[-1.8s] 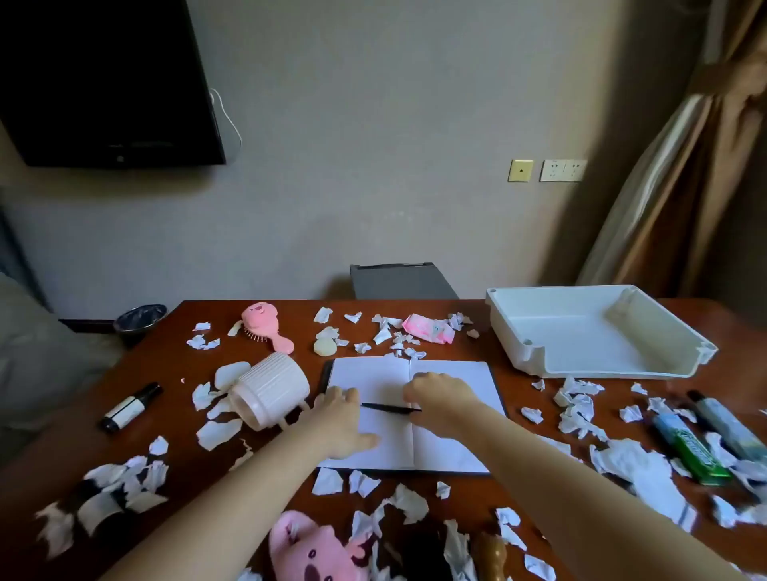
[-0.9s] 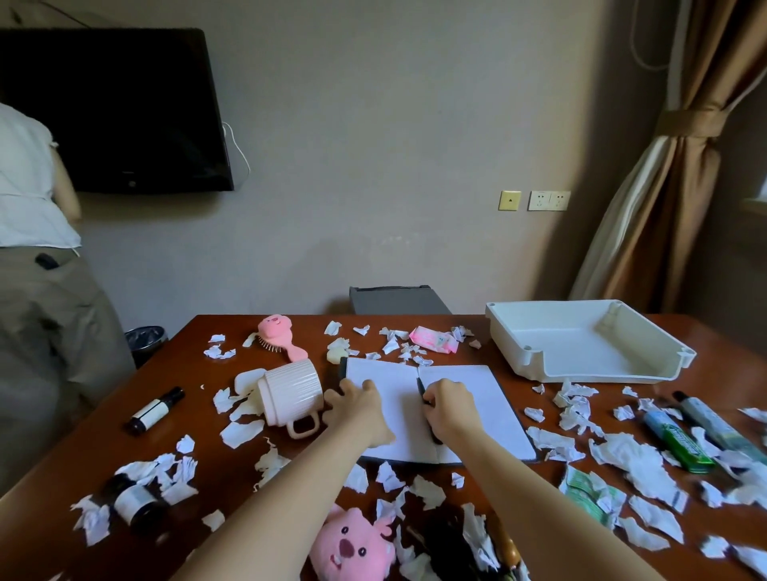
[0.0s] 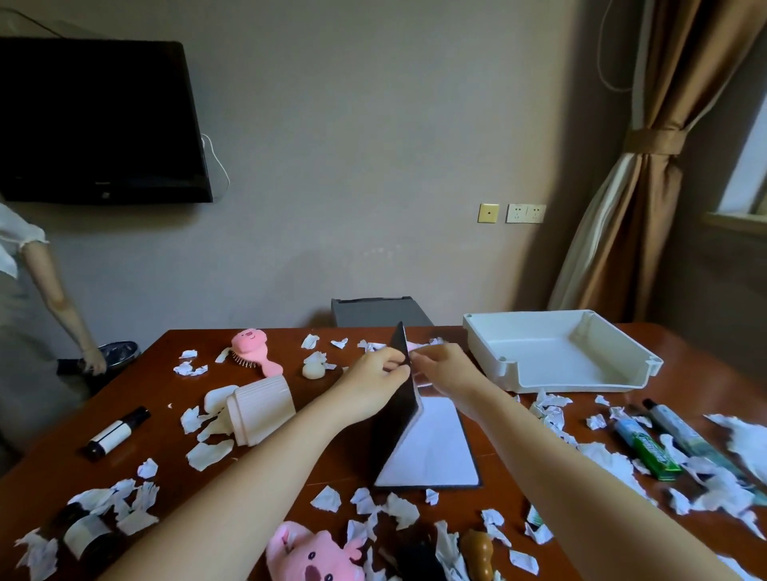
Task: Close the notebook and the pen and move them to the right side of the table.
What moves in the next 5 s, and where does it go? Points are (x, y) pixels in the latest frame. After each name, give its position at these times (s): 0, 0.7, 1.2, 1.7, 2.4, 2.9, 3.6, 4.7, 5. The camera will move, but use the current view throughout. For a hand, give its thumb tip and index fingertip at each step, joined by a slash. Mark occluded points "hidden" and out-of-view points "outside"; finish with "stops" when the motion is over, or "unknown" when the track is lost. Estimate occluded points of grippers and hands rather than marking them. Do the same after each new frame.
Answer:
black notebook: (419, 431) (420, 429) (419, 428) (434, 398) outside outside outside outside outside
left hand: (405, 363)/(408, 353) (432, 450)/(418, 404) (420, 441)/(372, 386) (446, 399)/(425, 332) outside/(735, 355) outside outside outside (701, 456)/(669, 425)
right hand: (413, 357)/(403, 373) (437, 444)/(446, 411) (436, 444)/(443, 410) (453, 416)/(459, 386) outside outside outside outside (725, 443)/(710, 428)

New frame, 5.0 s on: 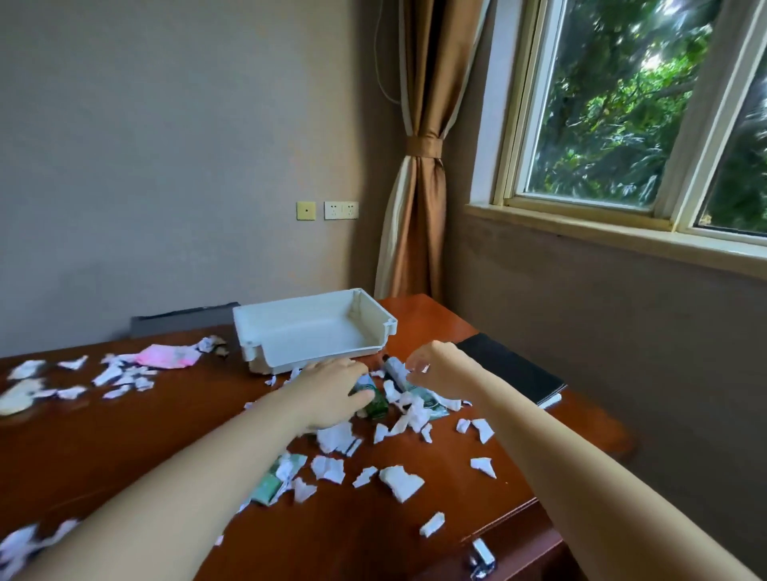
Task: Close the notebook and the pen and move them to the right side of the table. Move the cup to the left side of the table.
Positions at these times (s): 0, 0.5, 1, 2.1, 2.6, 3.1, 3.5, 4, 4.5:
left hand: (372, 390)/(365, 371) (124, 467)/(148, 413) outside outside outside outside outside outside outside

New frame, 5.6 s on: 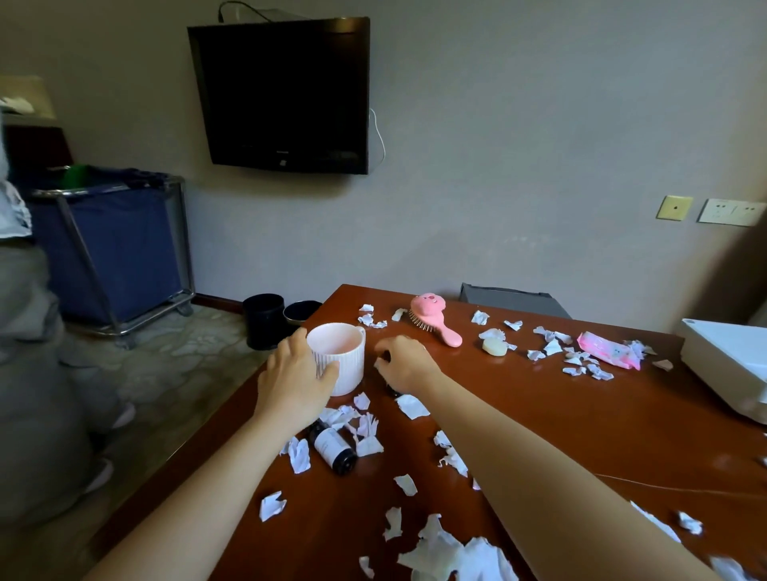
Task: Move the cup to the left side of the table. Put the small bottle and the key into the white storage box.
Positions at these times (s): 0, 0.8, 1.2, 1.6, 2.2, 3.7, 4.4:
slim dark bottle with white label: hidden (407, 391) (448, 404) (535, 407) outside outside outside
stout dark bottle with white label: (331, 446) (338, 445) (348, 445) (444, 435) outside outside hidden
left hand: (334, 357)/(302, 321) (335, 408)/(330, 417) (361, 414)/(348, 406) (449, 394)/(442, 390) outside/(739, 354) outside outside
right hand: (383, 358)/(374, 361) (399, 397)/(404, 379) (431, 380)/(426, 371) (516, 368)/(509, 362) outside outside outside

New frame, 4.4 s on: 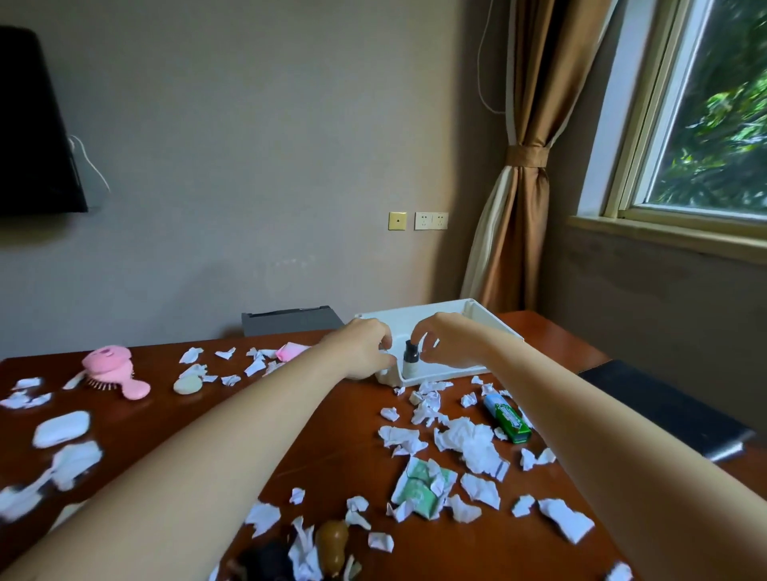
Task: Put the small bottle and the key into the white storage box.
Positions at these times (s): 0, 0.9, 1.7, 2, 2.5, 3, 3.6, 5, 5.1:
key bunch with gourd and charm: (297, 556) (313, 574) (305, 545) (300, 547) (293, 558) (291, 549) (314, 431) (397, 331) (397, 334)
small green packet: (422, 489) (409, 481) (396, 476) (399, 478) (403, 484) (401, 472) (430, 415) (418, 344) (419, 345)
left hand: (395, 355)/(390, 343) outside/(312, 558) (276, 544)/(299, 533) (254, 549)/(278, 543) (276, 527)/(275, 534) (272, 514)/(272, 526) (307, 385)/(308, 395) (385, 327)/(391, 327) (386, 332)/(391, 332)
right hand: (423, 350)/(409, 338) (420, 515)/(396, 468) (403, 492)/(398, 462) (408, 495)/(393, 462) (413, 508)/(388, 464) (404, 479)/(393, 463) (422, 383)/(405, 385) (427, 337)/(423, 334) (427, 339)/(424, 339)

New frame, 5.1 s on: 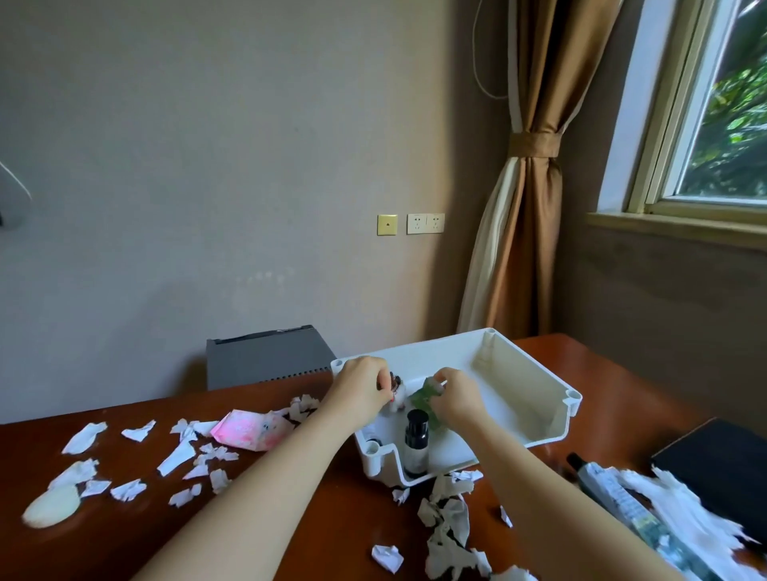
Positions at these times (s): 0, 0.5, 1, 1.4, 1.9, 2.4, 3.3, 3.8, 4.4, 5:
key bunch with gourd and charm: (394, 393) (394, 426) (389, 419) (385, 415) stops
small green packet: (425, 400) (434, 406) (442, 437) stops
green gum container: (585, 553) (585, 553) (585, 553) (585, 553) (595, 554) (589, 556) (500, 406) (472, 410) (472, 435) (457, 433)
gray-green tube with black cap: (633, 513) (633, 513) (633, 513) (633, 513) (633, 512) (629, 514) (593, 395) (499, 382) (474, 414) (473, 407)
left hand: (378, 389)/(386, 394) (385, 410)/(397, 422) (451, 405)/(454, 416) (602, 567)/(585, 539) outside/(573, 478) outside/(570, 487) (532, 442)/(489, 361) (496, 432)/(458, 397) (478, 450)/(449, 411) (409, 447)/(391, 417)
right hand: (437, 392)/(432, 390) (436, 406)/(437, 389) (508, 409)/(496, 396) (679, 544)/(646, 531) (685, 535)/(667, 511) (629, 525)/(650, 518) (582, 400)/(586, 388) (484, 382)/(499, 366) (463, 399)/(475, 392) (445, 395)/(447, 389)

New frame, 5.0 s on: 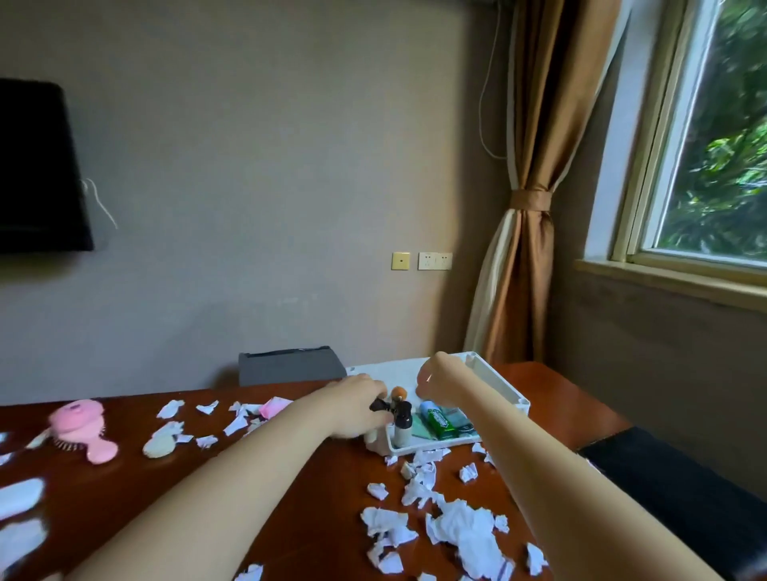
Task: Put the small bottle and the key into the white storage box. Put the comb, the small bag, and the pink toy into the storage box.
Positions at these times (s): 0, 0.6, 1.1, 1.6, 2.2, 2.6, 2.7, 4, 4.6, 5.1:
small round white case: (158, 447) (158, 447) (158, 447) (162, 447) (164, 445) (165, 444) (162, 444) (301, 413) (413, 379) (414, 389)
small pink packet: (274, 409) (274, 409) (274, 409) (275, 410) (277, 413) (275, 415) (276, 414) (359, 388) (460, 376) (455, 386)
left hand: (392, 412)/(384, 397) (211, 500)/(210, 468) (153, 480)/(134, 438) (166, 447)/(166, 424) (171, 417)/(169, 409) (170, 441)/(168, 429) (170, 443)/(167, 434) (306, 403)/(303, 399) (416, 376)/(413, 370) (414, 380)/(414, 377)
right hand: (421, 387)/(425, 386) (300, 479)/(309, 456) (265, 460)/(282, 428) (273, 421)/(280, 403) (272, 421)/(285, 409) (269, 415)/(278, 408) (273, 413)/(283, 406) (360, 386)/(355, 339) (463, 371)/(457, 346) (460, 378)/(461, 365)

